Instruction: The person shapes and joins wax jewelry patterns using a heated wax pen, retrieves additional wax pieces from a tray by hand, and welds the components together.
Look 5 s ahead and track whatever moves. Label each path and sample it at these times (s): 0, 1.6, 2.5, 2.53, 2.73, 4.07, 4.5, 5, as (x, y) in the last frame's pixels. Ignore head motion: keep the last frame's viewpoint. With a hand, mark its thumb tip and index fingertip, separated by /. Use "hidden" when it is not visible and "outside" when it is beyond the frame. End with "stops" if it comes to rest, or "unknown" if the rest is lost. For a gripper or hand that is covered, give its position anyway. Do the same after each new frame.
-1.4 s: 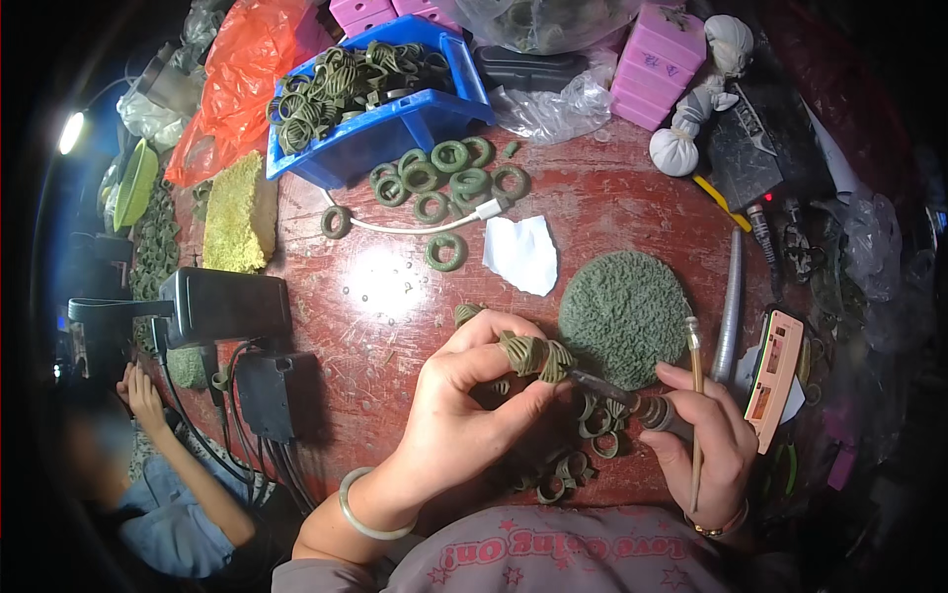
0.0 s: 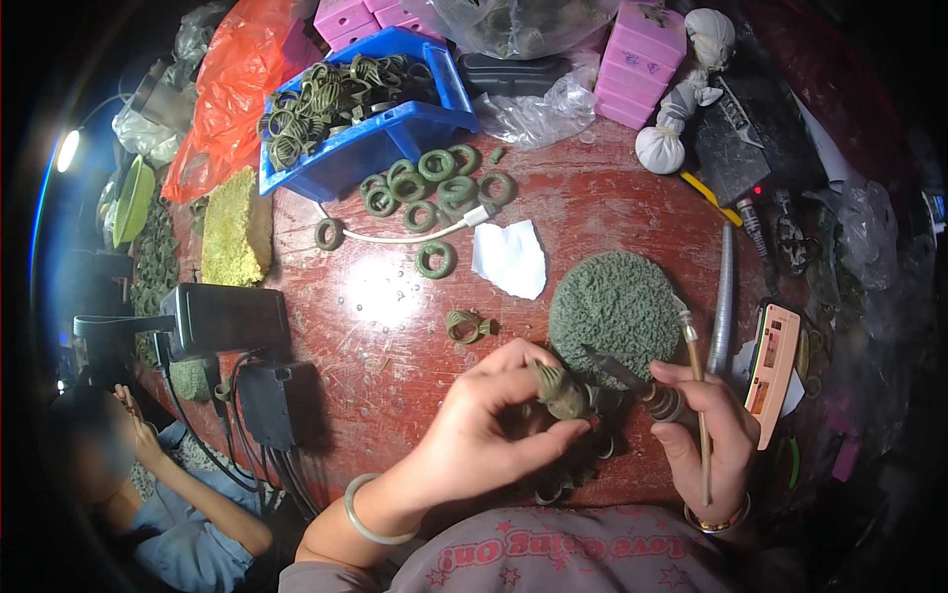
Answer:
bunch of ribbed green wax rings: (557, 393) (514, 348) (517, 347) (517, 347) (518, 346) (523, 350) (520, 352) (530, 355)
left hand: (570, 426)/(567, 407) (524, 361)/(552, 336) (534, 378)/(555, 323) (535, 378)/(555, 323) (535, 378)/(554, 320) (543, 385)/(557, 328) (541, 390)/(551, 330) (555, 392)/(558, 334)

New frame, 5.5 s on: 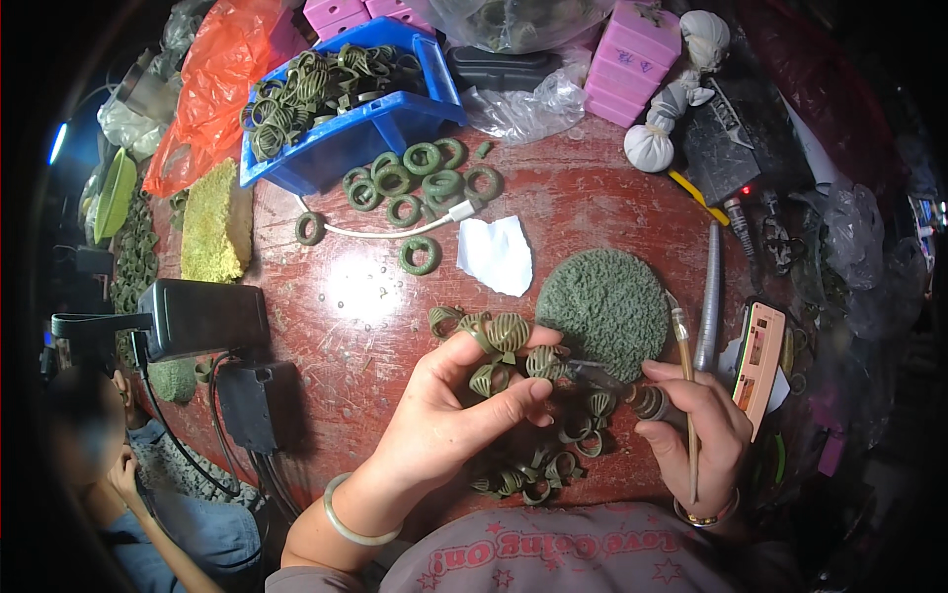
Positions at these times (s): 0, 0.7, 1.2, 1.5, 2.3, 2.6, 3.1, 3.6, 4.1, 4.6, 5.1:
heated wax pen: (631, 394) (657, 382) (631, 397) (627, 398) (633, 394) (630, 397) (633, 397) (625, 403) stops
right hand: (624, 427)/(662, 383) (649, 420)/(672, 385) (622, 433)/(661, 386) stops

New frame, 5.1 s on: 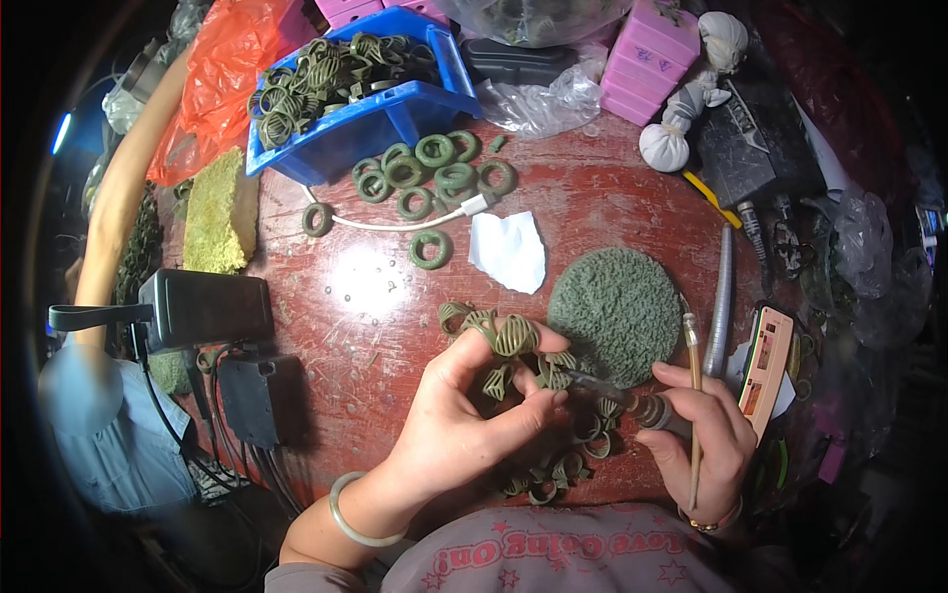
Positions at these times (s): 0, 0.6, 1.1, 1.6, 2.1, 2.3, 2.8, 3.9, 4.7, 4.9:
heated wax pen: (634, 402) (635, 400) (670, 372) (667, 373) (653, 381) (654, 379) (652, 383) (653, 382) (665, 378) (665, 378)
slim craft knife: (696, 408) (697, 408) (715, 393) (717, 397) (709, 402) (710, 400) (709, 402) (706, 403) (714, 395) (714, 394)
bunch of ribbed green wax rings: (521, 354) (511, 347) (525, 342) (304, 105) hidden hidden hidden hidden hidden hidden
ribbed green wax ring: (455, 316) (455, 316) (455, 316) (455, 316) (455, 316) (455, 316) (455, 316) (463, 318) (543, 329) (547, 332)
left hand: (554, 397)/(555, 339) (548, 389)/(542, 332) (534, 360)/(554, 331) (392, 138)/(357, 110) (339, 7)/(321, 30) outside/(314, 41) (256, 0)/(293, 23) (472, 340)/(451, 306) (530, 351)/(539, 307) (536, 367)/(543, 311)
right hand: (629, 435)/(669, 392) (630, 433)/(669, 392) (662, 415)/(687, 380) (663, 415)/(691, 387) (653, 423)/(683, 392) (654, 418)/(685, 388) (650, 423)/(682, 390) (651, 421)/(681, 388) (655, 419)/(688, 386) (654, 419)/(690, 385)

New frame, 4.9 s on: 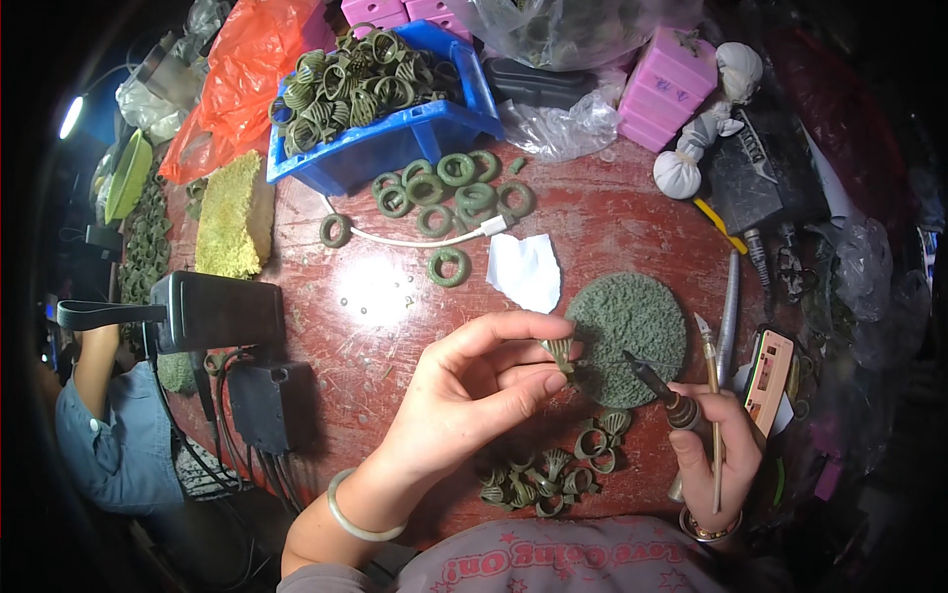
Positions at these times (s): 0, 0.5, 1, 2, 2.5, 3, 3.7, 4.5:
heated wax pen: (670, 397) (667, 400) (666, 402) (655, 406) (641, 413) (638, 414) (642, 412) (648, 406)
slim craft knife: (715, 414) (715, 415) (717, 417) (708, 415) (698, 421) stops
ribbed green wax ring: (560, 351) (561, 348) (559, 348) (565, 359) (566, 366) stops
left hand: (548, 385)/(557, 332) (548, 387)/(541, 341) (550, 378)/(564, 349) (562, 391)/(565, 362) (566, 399)/(559, 375) stops
right hand: (658, 436)/(693, 405) (656, 437)/(690, 405) (655, 440)/(689, 406) (649, 440)/(681, 401) (639, 442)/(669, 402) stops

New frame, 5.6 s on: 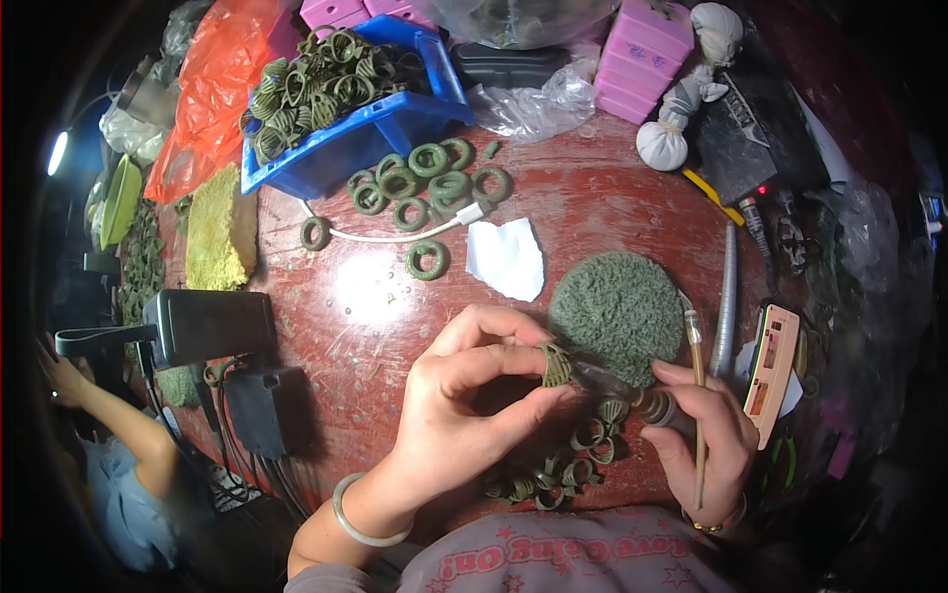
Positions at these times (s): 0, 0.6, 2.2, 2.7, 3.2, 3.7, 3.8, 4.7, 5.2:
heated wax pen: (638, 397) (652, 390) (632, 401) (634, 401) (647, 394) (650, 392) (651, 391) stops
ribbed green wax ring: (555, 365) (552, 359) (557, 367) (553, 363) (554, 365) (542, 346) (542, 343) (543, 331) (543, 330)
left hand: (554, 395)/(555, 367) (551, 395)/(556, 356) (556, 398)/(557, 362) (553, 395)/(553, 357) (552, 395)/(554, 360) (541, 387)/(558, 351) (542, 389)/(560, 348) (532, 355)/(555, 339) (539, 370)/(566, 352)

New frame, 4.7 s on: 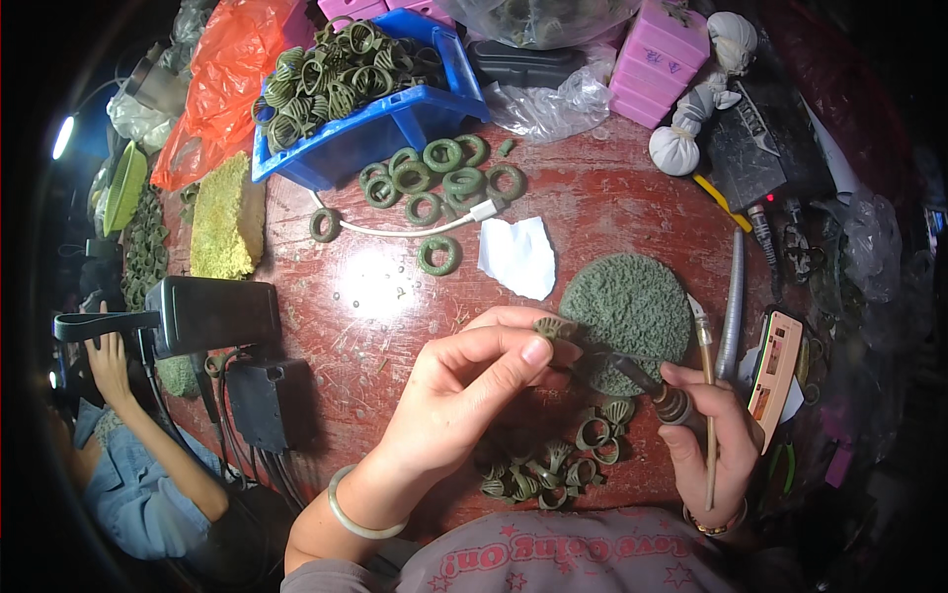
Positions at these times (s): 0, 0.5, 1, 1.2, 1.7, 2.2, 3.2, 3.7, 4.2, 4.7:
heated wax pen: (658, 391) (664, 391) (682, 383) (677, 384) (668, 388) (688, 362) (648, 400) (648, 400) (646, 401) (654, 397)
slim craft knife: (709, 405) (712, 407) (726, 403) (722, 402) (717, 404) (737, 395) (706, 406) stops
ribbed green wax ring: (554, 331) (554, 330) (559, 361) (529, 356) (526, 341) (516, 328) stops
ribbed green wax ring: (592, 431) (592, 431) (595, 419) (575, 374) (565, 357) stops
left hand: (542, 355)/(566, 339) (549, 370)/(575, 352) (587, 466)/(585, 441) (572, 417)/(567, 401) (557, 389)/(568, 362) (557, 391)/(562, 338) stops
right hand: (648, 431)/(683, 389) (653, 430)/(686, 389) (672, 423)/(697, 380) (666, 424)/(695, 382) (656, 428)/(690, 386) (690, 400)/(723, 369) (646, 429)/(676, 386) stops

